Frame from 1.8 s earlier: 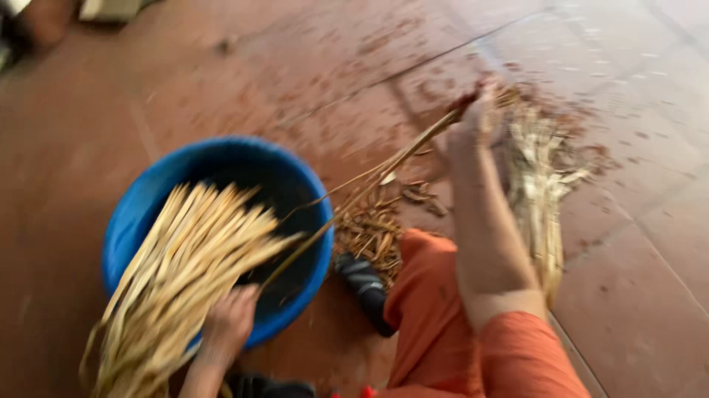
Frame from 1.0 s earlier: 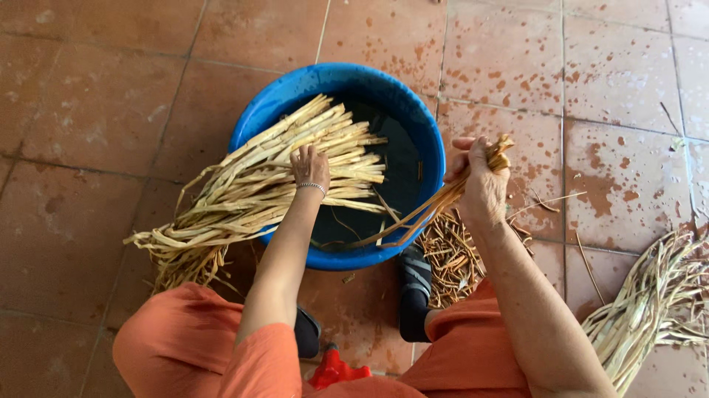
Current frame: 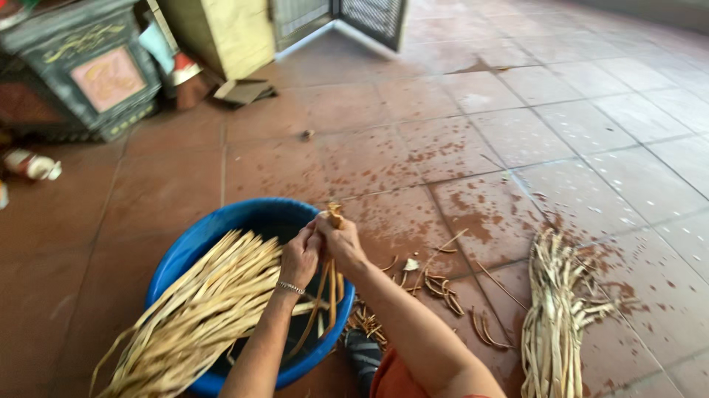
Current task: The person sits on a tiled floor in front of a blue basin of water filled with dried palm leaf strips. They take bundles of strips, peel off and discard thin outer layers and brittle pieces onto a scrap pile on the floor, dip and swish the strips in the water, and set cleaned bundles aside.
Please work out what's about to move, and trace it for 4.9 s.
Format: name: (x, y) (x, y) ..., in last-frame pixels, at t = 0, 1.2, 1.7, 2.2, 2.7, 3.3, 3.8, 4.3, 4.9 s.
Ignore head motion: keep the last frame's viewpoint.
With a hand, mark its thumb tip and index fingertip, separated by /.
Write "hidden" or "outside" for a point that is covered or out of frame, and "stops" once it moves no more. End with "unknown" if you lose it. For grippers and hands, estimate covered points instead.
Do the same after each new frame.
small bunch of palm leaf strips: (331, 260) (391, 250) (337, 217) (313, 309) (347, 279) (334, 273) (338, 210) (345, 230) (306, 244)
left hand: (317, 233)/(320, 231) (326, 358)/(321, 363) (255, 344)/(244, 303) (230, 325)/(240, 293) (288, 336)/(295, 326) (283, 339)/(285, 341) (279, 319)/(276, 316) (254, 281)/(254, 282) (257, 271)/(263, 263)
right hand: (318, 215)/(312, 224) (447, 188)/(443, 192) (366, 187)/(350, 182) (285, 350)/(268, 348) (306, 323)/(298, 313) (306, 309)/(297, 309) (360, 148)/(354, 155) (331, 180)/(328, 189) (285, 207)/(286, 208)

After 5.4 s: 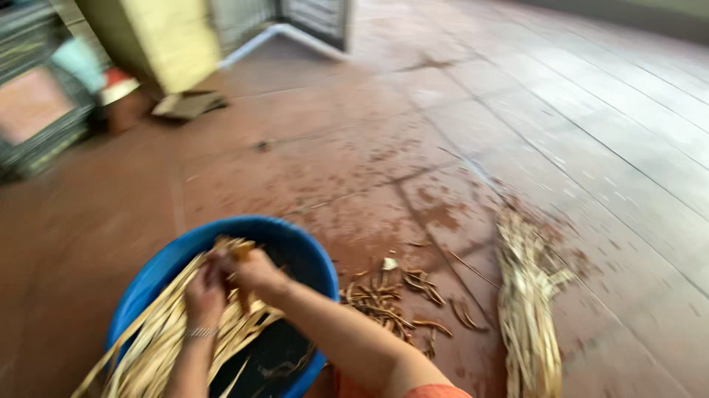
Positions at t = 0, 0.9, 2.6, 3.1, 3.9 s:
small bunch of palm leaf strips: (243, 282) (286, 262) (424, 255) (408, 229) (334, 274)
left hand: (220, 260)/(226, 264) (284, 280)/(277, 281) outside outside (268, 394)/(270, 353)
right hand: (218, 256)/(212, 259) (297, 210)/(291, 215) (446, 194)/(438, 198) (384, 206)/(385, 209) (332, 230)/(329, 233)

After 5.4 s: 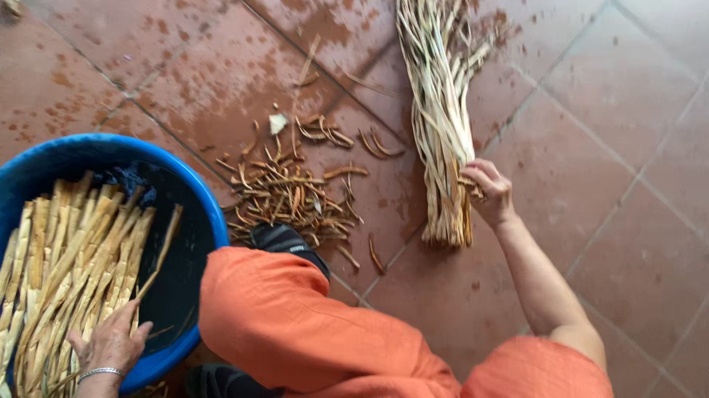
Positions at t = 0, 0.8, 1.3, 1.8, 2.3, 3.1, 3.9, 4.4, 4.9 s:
small bunch of palm leaf strips: hidden hidden (189, 258) (174, 281) (133, 294) (105, 299) (154, 187) (207, 169) (208, 148)
left hand: (149, 324)/(134, 299) (173, 317)/(160, 294) (194, 272)/(179, 259) (197, 219)/(196, 220) (104, 207)/(130, 199) (48, 203)/(97, 213) (143, 221)/(143, 226) (180, 273)/(182, 278) (185, 296)/(188, 294)
right hand: (464, 178)/(464, 169) (455, 232)/(449, 219) (341, 152)/(332, 133) (183, 201)/(184, 187) (68, 195)/(88, 203) (15, 190)/(37, 208) (122, 70)/(120, 78) (227, 7)/(222, 16) outside

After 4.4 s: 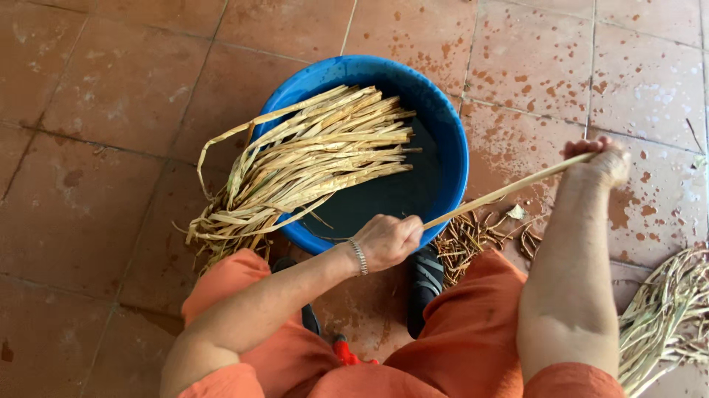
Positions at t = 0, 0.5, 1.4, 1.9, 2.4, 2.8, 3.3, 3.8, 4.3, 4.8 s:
small bunch of palm leaf strips: (487, 199) (492, 185) (425, 205) (425, 188) (412, 168) (439, 153) (483, 191) (528, 213) (551, 221) (438, 198)
left hand: (419, 233)/(412, 235) (351, 225)/(352, 224) (382, 168)/(382, 169) (425, 135)/(430, 134) (433, 123)/(431, 124) (438, 163)/(428, 168) (428, 222)/(418, 224) (402, 247)/(394, 249) (370, 238)/(370, 236) (335, 171)/(337, 172)
right hand: (616, 145)/(611, 147) (678, 138)/(665, 137) (461, 136)/(460, 136) (442, 123)/(428, 119) (457, 90)/(447, 98) (503, 88)/(497, 97) (605, 131)/(595, 135) (677, 183)/(674, 185) outside (494, 144)/(485, 149)

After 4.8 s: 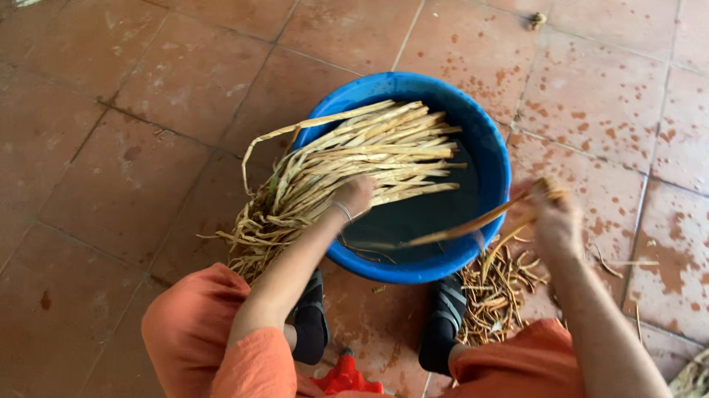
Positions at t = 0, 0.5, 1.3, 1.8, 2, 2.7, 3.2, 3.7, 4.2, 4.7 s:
small bunch of palm leaf strips: (471, 227) (479, 238) (476, 199) (473, 191) (423, 166) (405, 176) (393, 169) (392, 168) (400, 174) (404, 168)
left hand: (369, 183)/(371, 184) (299, 136)/(287, 126) (399, 212)/(402, 205) (404, 166)/(407, 155) (383, 167)/(390, 161) (380, 179)/(377, 190) (370, 170)/(369, 162) (377, 165)/(369, 154) (386, 177)/(382, 179) (380, 175)/(385, 160)
right hand: (541, 181)/(529, 184) (539, 173)/(528, 173) (564, 140)/(554, 139) (490, 152)/(504, 139) (469, 172)/(475, 142) (435, 162)/(432, 158) (417, 179)/(418, 175) (407, 186)/(407, 167) (417, 180)/(412, 167) (423, 177)/(419, 165)

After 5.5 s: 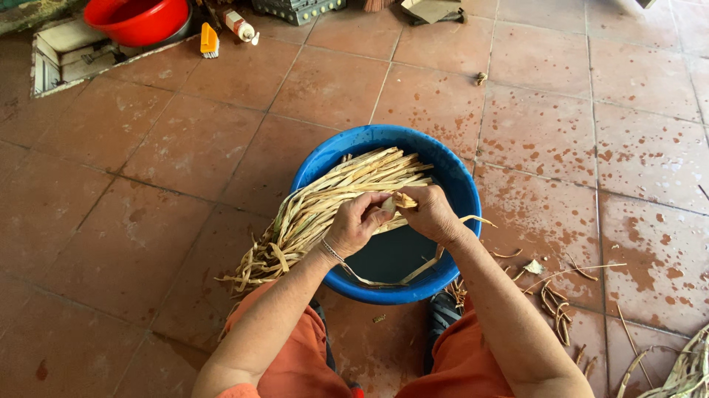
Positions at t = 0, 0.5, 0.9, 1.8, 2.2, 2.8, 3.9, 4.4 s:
small bunch of palm leaf strips: (390, 203) (390, 203) (396, 180) (384, 195) (375, 196) (387, 205) (391, 195) (382, 196)
left hand: (391, 213)/(389, 197) (383, 200)/(380, 200) (372, 204)/(371, 193) (365, 201)/(364, 201) (363, 195)/(354, 184) (378, 210)/(376, 203) (363, 205)/(365, 194) (358, 203)/(358, 189)
right hand: (398, 203)/(395, 195) (394, 207)/(395, 205) (421, 181)/(420, 180) (404, 195)/(403, 192) (392, 205)/(389, 195) (399, 205)/(393, 196) (414, 184)/(410, 171) (402, 196)/(402, 192)

